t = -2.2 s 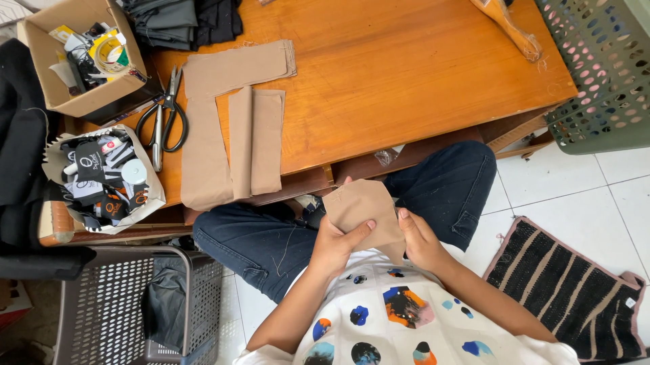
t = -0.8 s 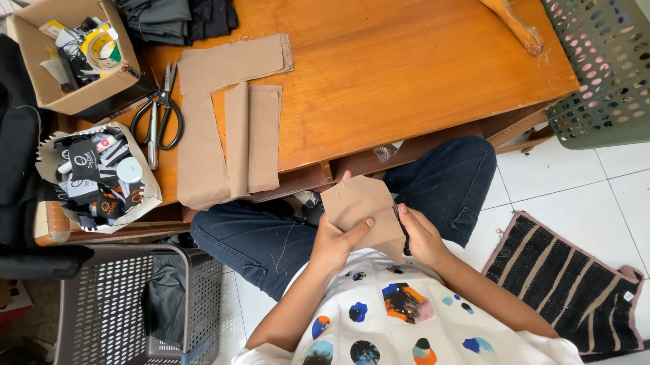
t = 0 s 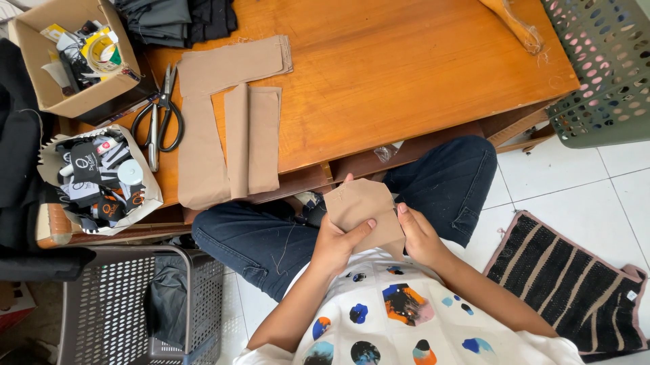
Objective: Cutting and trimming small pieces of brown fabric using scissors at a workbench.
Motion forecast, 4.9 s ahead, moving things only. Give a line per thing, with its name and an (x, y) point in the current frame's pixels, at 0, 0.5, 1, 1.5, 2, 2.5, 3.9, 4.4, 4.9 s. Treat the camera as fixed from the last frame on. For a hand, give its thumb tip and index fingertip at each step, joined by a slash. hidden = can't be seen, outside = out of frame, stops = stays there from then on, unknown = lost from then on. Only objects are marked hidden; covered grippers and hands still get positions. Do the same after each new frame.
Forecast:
small brown fabric piece with clipped corners: (366, 214) (365, 213) (366, 213) (367, 212) (367, 212) (366, 212) (334, 218) (345, 222) (347, 218)
small black thread snips: hidden hidden hidden (404, 231) (406, 223) (407, 216) (401, 221) (389, 239) (393, 234)
left hand: (377, 216)/(363, 190) (374, 211)/(365, 190) (373, 209)/(364, 188) (377, 211)/(366, 190) (378, 210)/(369, 194) (375, 210)/(366, 196) (344, 226)/(337, 206) (354, 228)/(348, 211) (355, 224)/(348, 208)
right hand: (403, 203)/(378, 224) (403, 199)/(377, 226) (404, 199)/(377, 226) (404, 198)/(377, 222) (405, 195)/(374, 220) (416, 197)/(386, 210) (401, 207)/(386, 225) (388, 212)/(359, 227) (390, 212)/(368, 227)

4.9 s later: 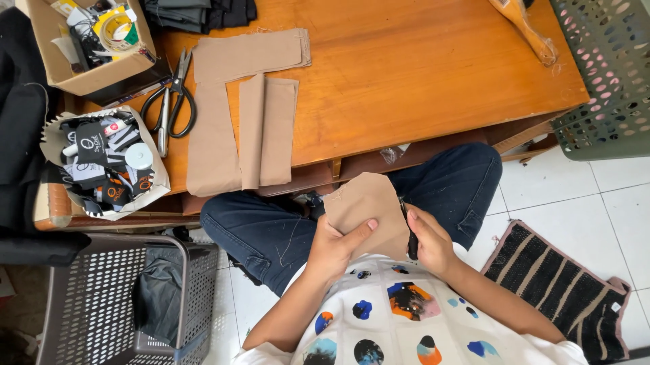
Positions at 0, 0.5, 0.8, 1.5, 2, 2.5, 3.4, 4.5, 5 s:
right hand: (408, 210)/(386, 223) (410, 210)/(396, 233) (406, 207)/(388, 229) (409, 207)/(386, 226) (410, 207)/(390, 229) (411, 203)/(392, 225) (409, 207)/(387, 222) (412, 204)/(388, 218) (413, 203)/(381, 216)

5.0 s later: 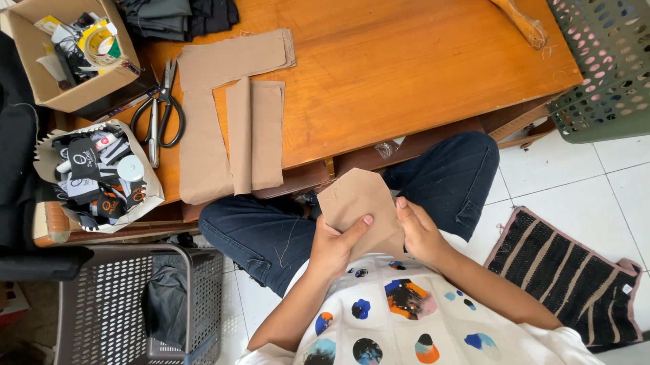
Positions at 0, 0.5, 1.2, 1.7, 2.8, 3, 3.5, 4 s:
small brown fabric piece with clipped corners: (364, 211) (366, 212) (368, 213) (368, 213) (369, 213) (369, 213) (359, 203) (340, 177)
small black thread snips: (405, 230) (404, 223) (406, 223) (407, 223) hidden hidden (412, 207) (421, 195)
left hand: (372, 214)/(363, 196) (374, 216)/(365, 199) (376, 218)/(369, 201) (377, 217)/(370, 202) (379, 216)/(372, 198) (379, 214)/(372, 196) (338, 199)/(346, 192) (287, 166)/(278, 128)
right hand: (400, 199)/(369, 214) (407, 198)/(381, 211) (403, 196)/(381, 211) (404, 195)/(379, 212) (409, 193)/(381, 216) (409, 192)/(382, 217) (397, 211)/(388, 203) (394, 200)/(401, 205)

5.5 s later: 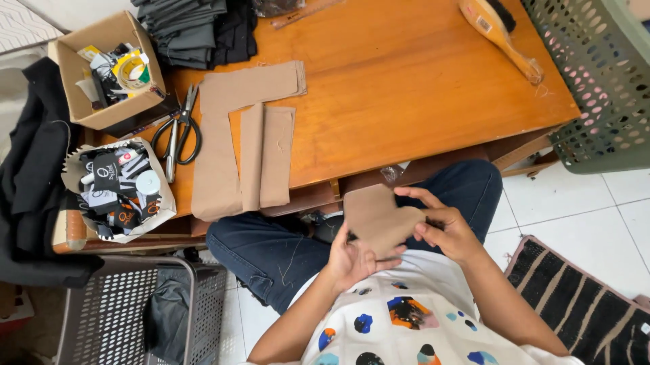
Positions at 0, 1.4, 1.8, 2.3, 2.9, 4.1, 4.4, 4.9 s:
small brown fabric piece with clipped corners: (379, 218) (358, 237) (366, 246) (357, 239) (369, 255) (373, 263) (366, 271) (362, 276)
small black thread snips: (434, 221) (416, 214) (410, 206) (406, 212) (408, 212) (409, 212) (403, 244) (394, 268)
left hand: (346, 218)/(392, 227) (357, 232)/(366, 234) (361, 239)/(361, 223) (343, 224)/(352, 236) (365, 248)/(363, 251) (371, 253)/(372, 247) (369, 259)/(370, 252) (372, 261)/(372, 256)
right hand: (415, 224)/(405, 225) (378, 241)/(408, 232) (369, 225)/(406, 223) (369, 233)/(401, 232) (376, 224)/(406, 230) (375, 224)/(407, 231) (396, 224)/(394, 248) (386, 248)/(394, 278)

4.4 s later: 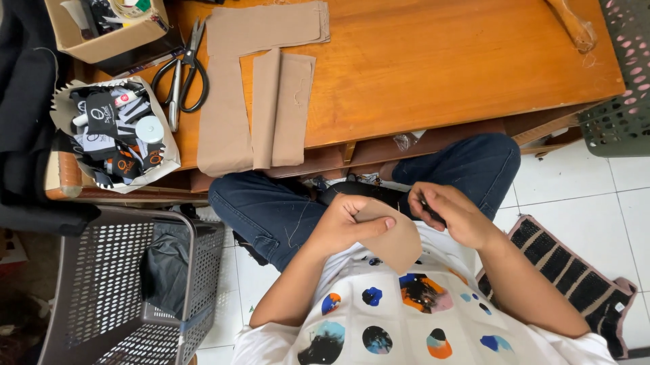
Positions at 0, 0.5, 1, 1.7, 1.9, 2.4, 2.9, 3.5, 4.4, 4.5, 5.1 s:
small brown fabric piece with clipped corners: (392, 235) (387, 241) (386, 239) (385, 237) (386, 237) (385, 237) (385, 238) (395, 206) (406, 162) (403, 163) (387, 170)
small black thread snips: (431, 211) (418, 234) (416, 234) (413, 235) (414, 236) (414, 235) (415, 235) (458, 182) (419, 196) (426, 193) (470, 193)
left hand: (396, 223)/(397, 216) (399, 226)/(399, 221) (397, 225)/(395, 222) (393, 221)/(391, 219) (393, 221)/(392, 218) (392, 219)/(390, 217) (393, 221)/(391, 219) (389, 177)/(387, 183) (370, 158)/(388, 137) (368, 160)/(385, 136) (336, 154)/(352, 120)
right hand: (427, 189)/(419, 214) (411, 213)/(415, 245) (405, 211)/(415, 243) (405, 210)/(411, 244) (405, 210)/(411, 244) (404, 209)/(408, 242) (402, 210)/(405, 242) (471, 161)/(436, 178) (412, 190)/(393, 151) (418, 184)/(401, 146) (433, 206)/(428, 188)

